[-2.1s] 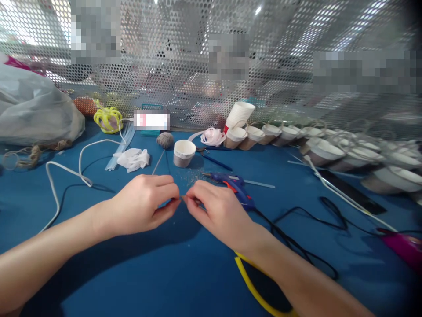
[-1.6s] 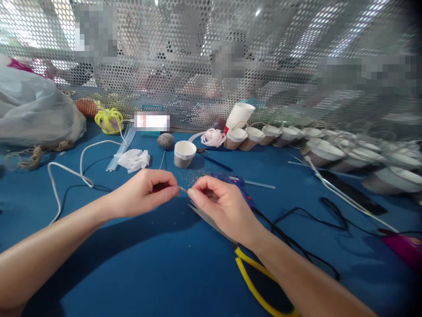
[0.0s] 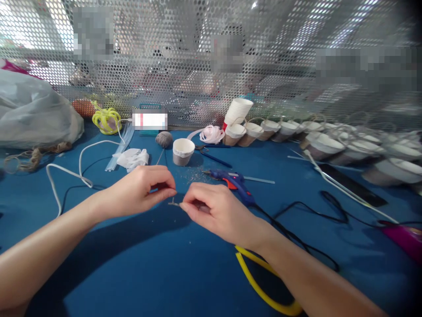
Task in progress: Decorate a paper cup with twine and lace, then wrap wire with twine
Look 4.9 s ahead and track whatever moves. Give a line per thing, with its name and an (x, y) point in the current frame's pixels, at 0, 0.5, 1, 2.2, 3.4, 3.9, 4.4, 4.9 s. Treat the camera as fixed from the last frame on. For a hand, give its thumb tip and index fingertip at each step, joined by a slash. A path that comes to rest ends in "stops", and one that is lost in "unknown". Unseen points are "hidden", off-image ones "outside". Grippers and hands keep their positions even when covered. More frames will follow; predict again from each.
thin metal wire: (177, 204) (184, 186) (181, 195) (187, 191) (184, 195) (185, 201) (188, 186) (184, 200)
strand of brown twine: (160, 158) (159, 164) (161, 159) (170, 164) (167, 161) (165, 163) (168, 165) (168, 161)
left hand: (173, 190)/(172, 196) (179, 196)/(179, 202) (175, 189)/(172, 196) (182, 198)/(182, 201) (181, 194)/(176, 201) (181, 196)/(180, 202) (183, 198)/(180, 205) (183, 195)/(179, 201)
right hand: (184, 202)/(190, 212) (192, 186)/(193, 196) (187, 194)/(193, 204) (193, 189)/(194, 198) (189, 192)/(194, 203) (190, 200)/(194, 210) (192, 185)/(195, 194) (188, 198)/(193, 207)

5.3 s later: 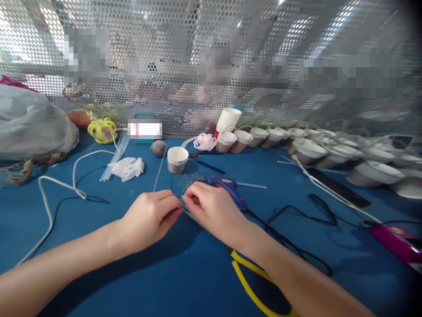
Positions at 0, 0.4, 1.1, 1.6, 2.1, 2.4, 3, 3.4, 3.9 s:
thin metal wire: (183, 199) (179, 206) (176, 207) (182, 187) (181, 186) (180, 188) (183, 223) (179, 225) (172, 220)
strand of brown twine: (158, 173) (162, 166) (159, 165) (162, 165) (160, 168) (160, 168) (158, 173) stops
left hand: (180, 207)/(181, 215) (178, 202)/(172, 208) (172, 197)/(171, 202) (180, 189)/(180, 189) (181, 193)/(180, 194) (181, 192)/(178, 193) (187, 206)/(181, 209) (188, 207)/(182, 210) (180, 207)/(177, 210)
right hand: (187, 197)/(188, 204) (183, 207)/(188, 215) (185, 208)/(185, 218) (185, 188)/(186, 194) (183, 188)/(185, 196) (183, 193)/(183, 200) (186, 188)/(179, 184) (179, 195)/(182, 201) (183, 190)/(184, 198)

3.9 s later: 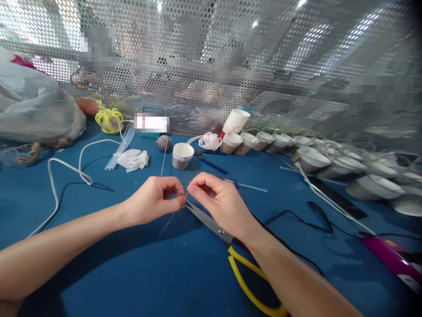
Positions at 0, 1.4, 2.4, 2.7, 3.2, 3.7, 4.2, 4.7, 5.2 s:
thin metal wire: (176, 211) (176, 217) (178, 218) (182, 218) (178, 222) (178, 220) (178, 219) (177, 220) (181, 217)

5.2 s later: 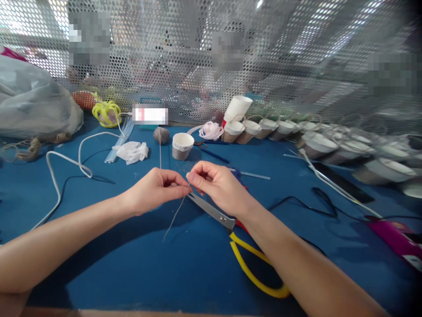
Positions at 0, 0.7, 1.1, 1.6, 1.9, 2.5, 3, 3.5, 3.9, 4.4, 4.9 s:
thin metal wire: (181, 204) (184, 212) (182, 210) (186, 215) (179, 207) (181, 206) (181, 203) (180, 209) (179, 207) stops

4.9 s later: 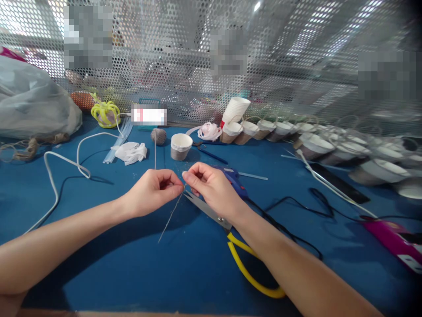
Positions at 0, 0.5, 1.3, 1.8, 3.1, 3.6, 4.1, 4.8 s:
thin metal wire: (176, 206) (170, 203) (171, 202) (172, 204) (172, 212) (171, 218) (171, 218) (168, 223)
strand of brown twine: (155, 158) (154, 158) (150, 157) (150, 157) (147, 162) (144, 168) stops
left hand: (185, 188)/(180, 193) (184, 187)/(173, 192) (186, 188)/(179, 191) (182, 187)/(179, 192) (185, 188)/(172, 193) (180, 197)/(175, 198) (179, 199)/(172, 204) (182, 204)/(175, 205)
right hand: (180, 172)/(190, 181) (175, 180)/(186, 187) (180, 177)/(186, 183) (180, 178)/(189, 184) (174, 184)/(180, 184) (170, 184)/(178, 189) (171, 185)/(182, 192) (173, 187)/(181, 192)

